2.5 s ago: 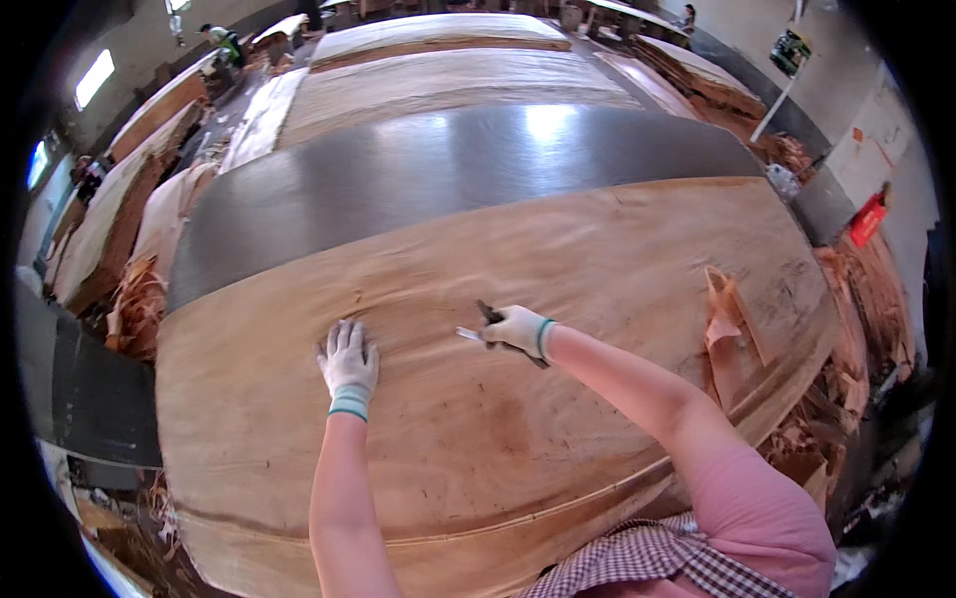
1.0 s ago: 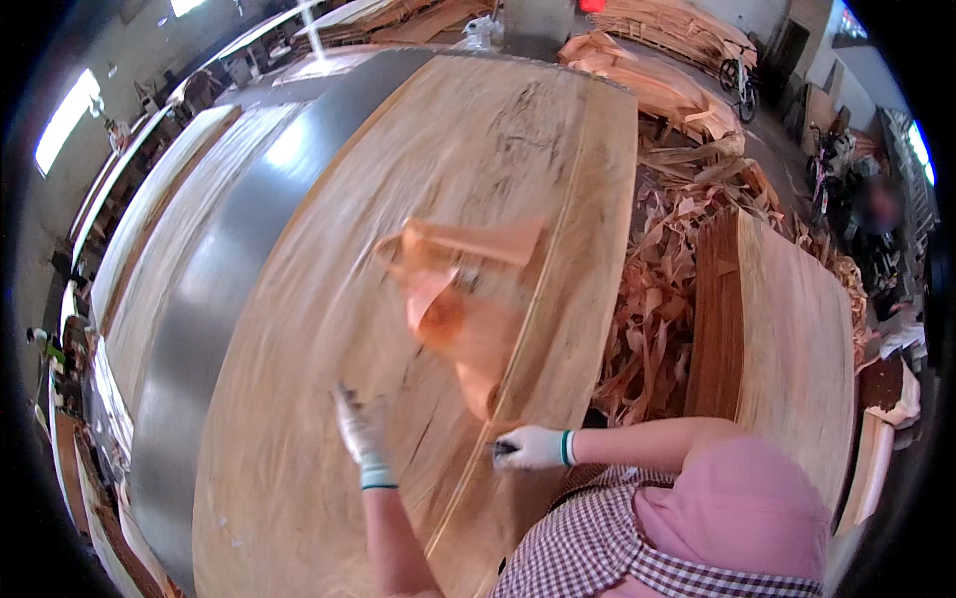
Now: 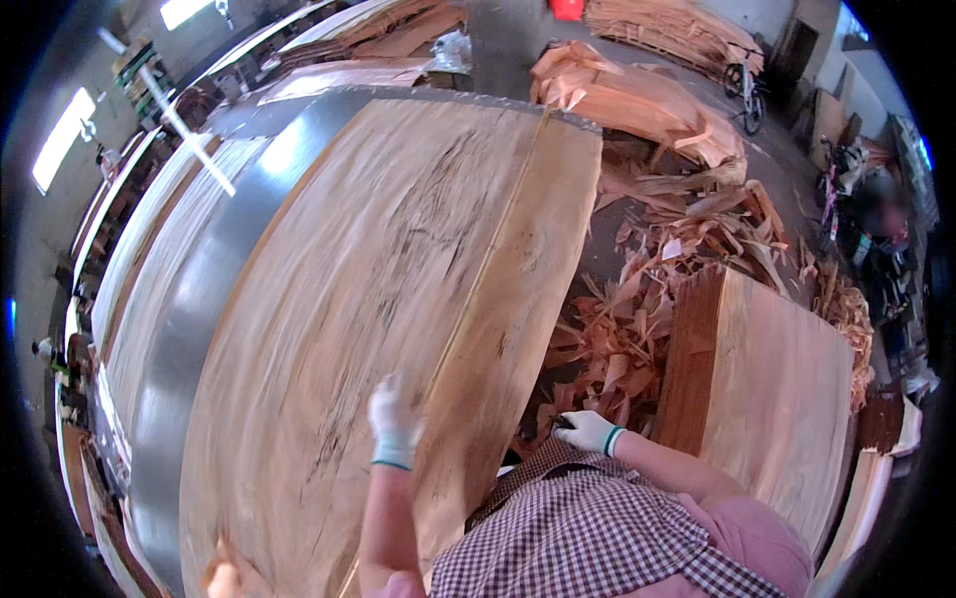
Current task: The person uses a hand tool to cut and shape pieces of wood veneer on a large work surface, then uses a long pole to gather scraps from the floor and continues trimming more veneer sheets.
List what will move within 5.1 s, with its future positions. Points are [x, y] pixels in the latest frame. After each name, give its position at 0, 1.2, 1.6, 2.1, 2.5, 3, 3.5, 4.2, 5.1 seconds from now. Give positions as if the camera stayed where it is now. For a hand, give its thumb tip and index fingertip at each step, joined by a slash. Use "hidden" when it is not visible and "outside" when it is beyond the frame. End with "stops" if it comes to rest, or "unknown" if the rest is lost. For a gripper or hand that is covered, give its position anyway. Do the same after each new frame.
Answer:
black-handled knife: [563, 425] [682, 110] [780, 114] [789, 97] [742, 56] [701, 121] [688, 117] [670, 112] [618, 58]
long bamboo pole: [451, 341] [356, 169] stops
narrow veneer strip: hidden [700, 136] [700, 136] [700, 136] [700, 136] [702, 128] [714, 168] hidden hidden
wide pink veneer sheet: hidden hidden hidden hidden hidden [658, 112] [658, 112] [660, 112] [616, 83]
left hand: [398, 397]/[390, 378] [352, 249]/[343, 235] [564, 222]/[566, 203] [618, 171]/[618, 159] [631, 120]/[634, 114] [619, 125]/[616, 119] [641, 133]/[634, 130] [655, 148]/[646, 151] [657, 207]/[647, 213]
right hand: [557, 432]/[563, 427] [685, 101]/[671, 129] [789, 105]/[773, 112] [791, 91]/[780, 94] [745, 50]/[737, 54] [696, 117]/[695, 122] [739, 177]/[741, 183] [663, 109]/[664, 111] [613, 58]/[612, 59]

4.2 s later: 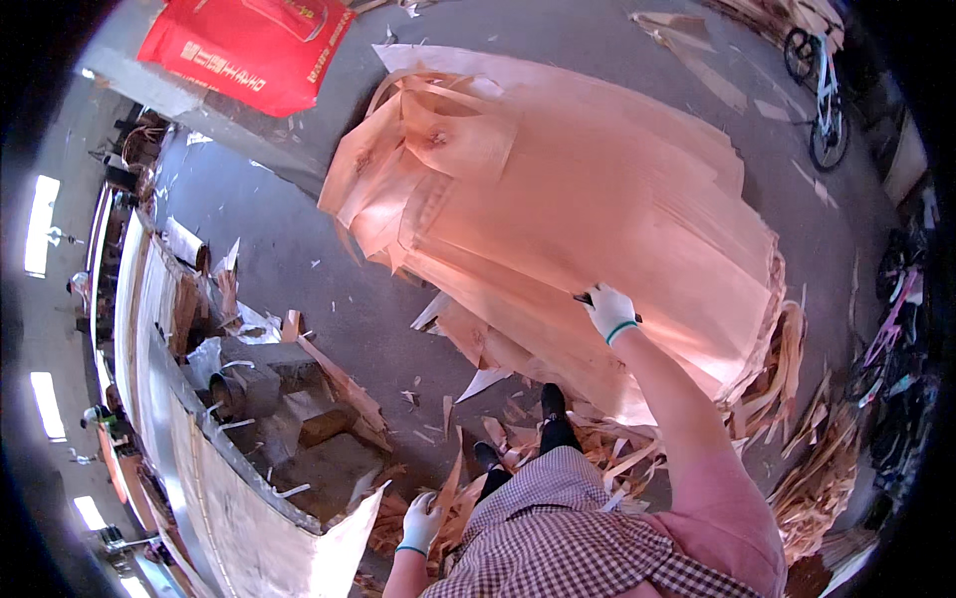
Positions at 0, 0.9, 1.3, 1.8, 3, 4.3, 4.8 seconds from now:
black-handled knife: [605, 306] [314, 410] [184, 536] [249, 554] [193, 549] [249, 580] [267, 556]
wide pink veneer sheet: [575, 306] [356, 413] [161, 501] [232, 534] [202, 543] [246, 541] [243, 549]
left hand: [441, 506]/[434, 494] [410, 571]/[408, 562] outside/[320, 597] outside/[285, 593] [203, 574]/[203, 571] [273, 584]/[273, 583] [277, 592]/[279, 593]
right hand: [586, 302]/[590, 298] [303, 413]/[309, 403] [186, 536]/[173, 535] [256, 561]/[250, 564] [185, 545]/[183, 541] [249, 579]/[246, 578] [269, 562]/[268, 552]

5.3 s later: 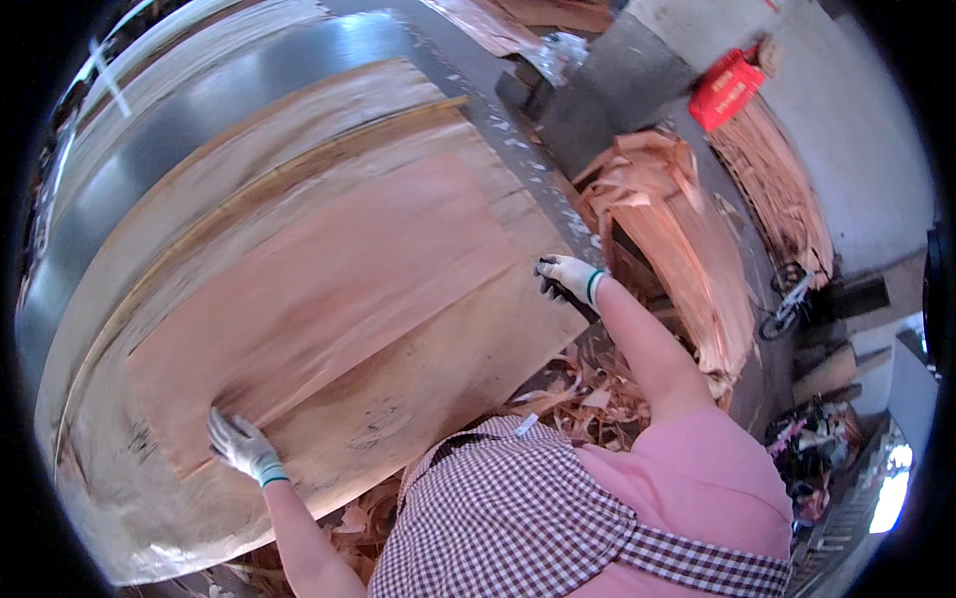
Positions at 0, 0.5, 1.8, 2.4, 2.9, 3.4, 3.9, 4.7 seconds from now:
black-handled knife: [568, 296] [558, 295] [174, 377] [322, 362] [506, 184] [191, 313] [238, 275] [487, 224]
left hand: [233, 417]/[211, 410] [233, 420]/[213, 412] [182, 396]/[159, 393] [229, 368]/[198, 354] [269, 360]/[237, 343] [217, 368]/[191, 360] [218, 373]/[192, 363] [426, 222]/[404, 199]
right hand: [537, 265]/[537, 275] [545, 285]/[550, 297] [182, 380]/[188, 371] [347, 364]/[344, 353] [519, 175]/[515, 171] [200, 306]/[200, 300] [245, 269]/[249, 261] [499, 230]/[505, 231]

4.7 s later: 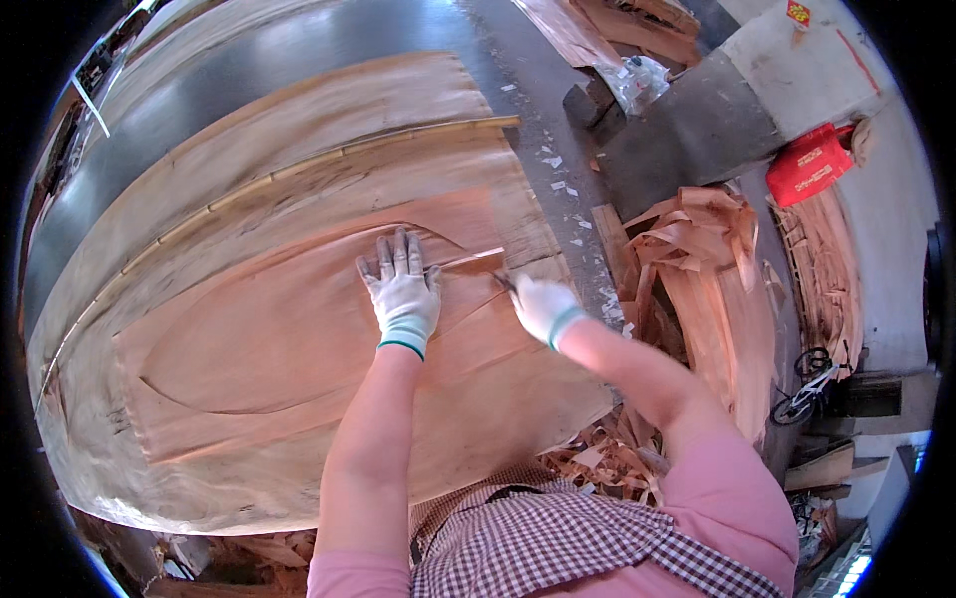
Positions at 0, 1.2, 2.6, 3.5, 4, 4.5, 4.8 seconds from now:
black-handled knife: [506, 284] [433, 548] [91, 398] [134, 389] [115, 382] [132, 425] [149, 395]
long curved veneer offcut: hidden outside hidden [97, 456] [102, 431] stops
left hand: [434, 269]/[413, 236] [100, 438]/[101, 414] unknown
right hand: [519, 296]/[527, 296] [419, 553]/[398, 544] [103, 402]/[92, 393] [141, 400]/[141, 383] [123, 387]/[122, 380] [135, 435]/[147, 425] [151, 392]/[159, 384]

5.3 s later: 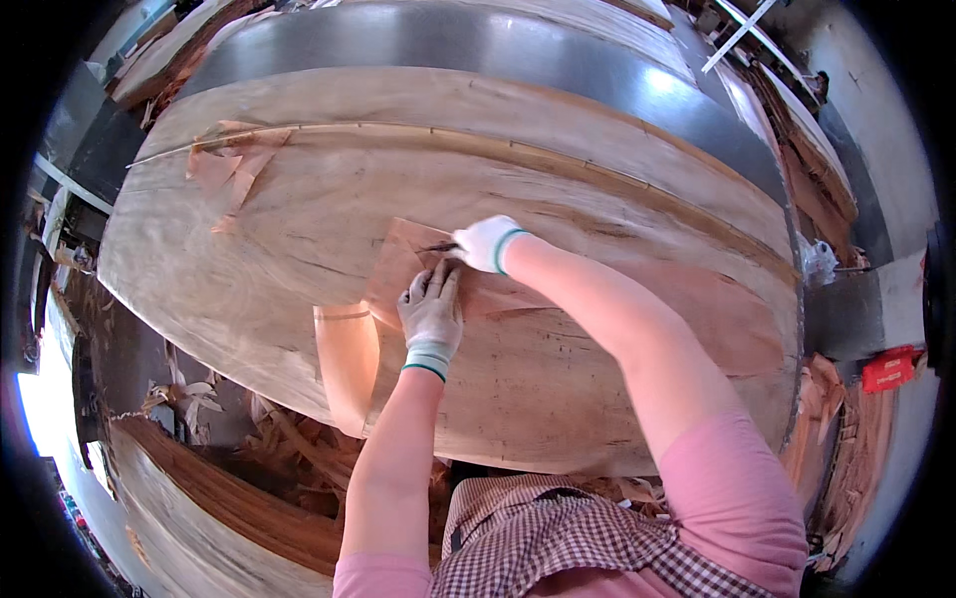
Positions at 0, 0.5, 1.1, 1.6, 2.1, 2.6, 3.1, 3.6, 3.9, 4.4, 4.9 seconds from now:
black-handled knife: [445, 248] [597, 291] [514, 264] [560, 225] [749, 86] [800, 57] [824, 261] [794, 359] [684, 388] [481, 415] [448, 369]
long curved veneer offcut: [426, 260] [426, 260] [420, 361] hidden hidden hidden hidden hidden hidden hidden hidden
strip of white tape: hidden hidden hidden [760, 35] [767, 36] [793, 72] [855, 208] [847, 337] [721, 364] [449, 354] [429, 304]
left hand: [453, 298]/[455, 271] [450, 294]/[452, 268] [376, 309]/[351, 279] [350, 375]/[327, 356] [327, 423]/[323, 413] [395, 288]/[393, 268] [822, 97]/[813, 106] [710, 142]/[692, 165] [610, 295]/[633, 337] [426, 273]/[433, 270] [416, 255]/[419, 228]
right hand: [456, 254]/[465, 247] [604, 304]/[611, 294] [513, 274]/[512, 278] [551, 238]/[544, 226] [754, 61]/[742, 62] [790, 47]/[782, 46] [826, 250]/[815, 228] [803, 354]/[779, 314] [679, 380]/[655, 376] [455, 412]/[453, 419] [425, 347]/[423, 351]

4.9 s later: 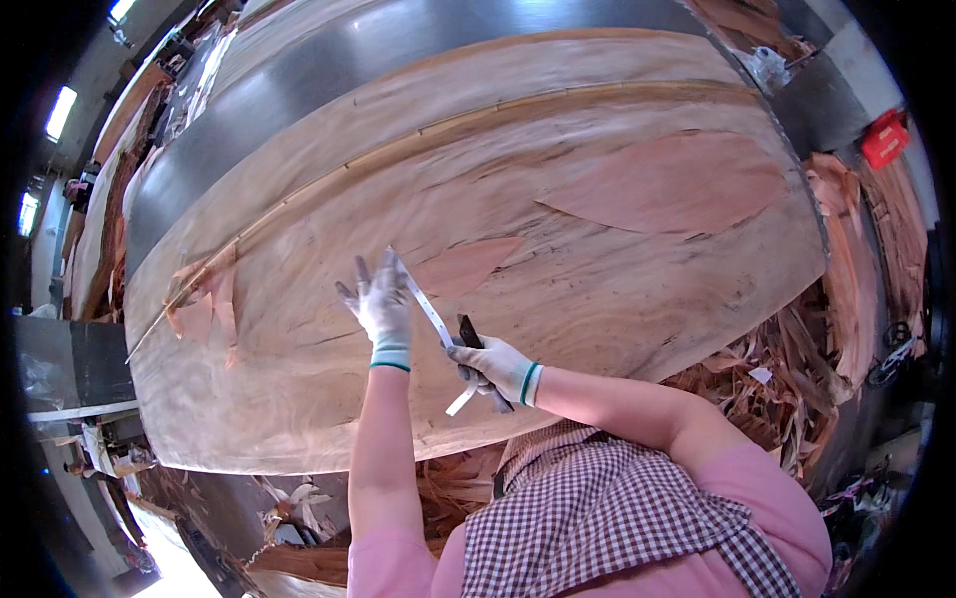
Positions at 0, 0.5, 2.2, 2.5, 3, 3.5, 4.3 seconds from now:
black-handled knife: [482, 362] [538, 297] [685, 168] [667, 153] [762, 223] [780, 196] [786, 172]
strip of white tape: [433, 318] [515, 267] [696, 157] [671, 147] [768, 200] [800, 195] [802, 185]
left hand: [401, 279]/[389, 255] [443, 259]/[430, 238] [617, 228]/[618, 203] [641, 159]/[636, 137] [711, 187]/[710, 161] [743, 222]/[749, 200] [742, 131]/[738, 114]
right hand: [452, 355]/[453, 358] [514, 276]/[511, 277] [675, 165]/[670, 171] [651, 151]/[654, 162] [752, 215]/[747, 221] [776, 198]/[773, 205] [778, 173]/[777, 181]

